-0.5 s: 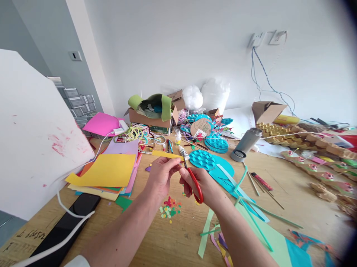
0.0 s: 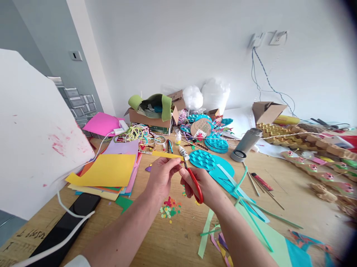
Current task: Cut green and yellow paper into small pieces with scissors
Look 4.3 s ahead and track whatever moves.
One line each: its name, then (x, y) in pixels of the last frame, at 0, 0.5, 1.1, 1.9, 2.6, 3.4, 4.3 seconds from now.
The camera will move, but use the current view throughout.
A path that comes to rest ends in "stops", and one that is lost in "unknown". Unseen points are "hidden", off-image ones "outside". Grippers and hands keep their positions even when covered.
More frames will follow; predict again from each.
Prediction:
yellow paper strip: (167, 155) (167, 155) (167, 156) (170, 152) (172, 153) (175, 150) (180, 153)

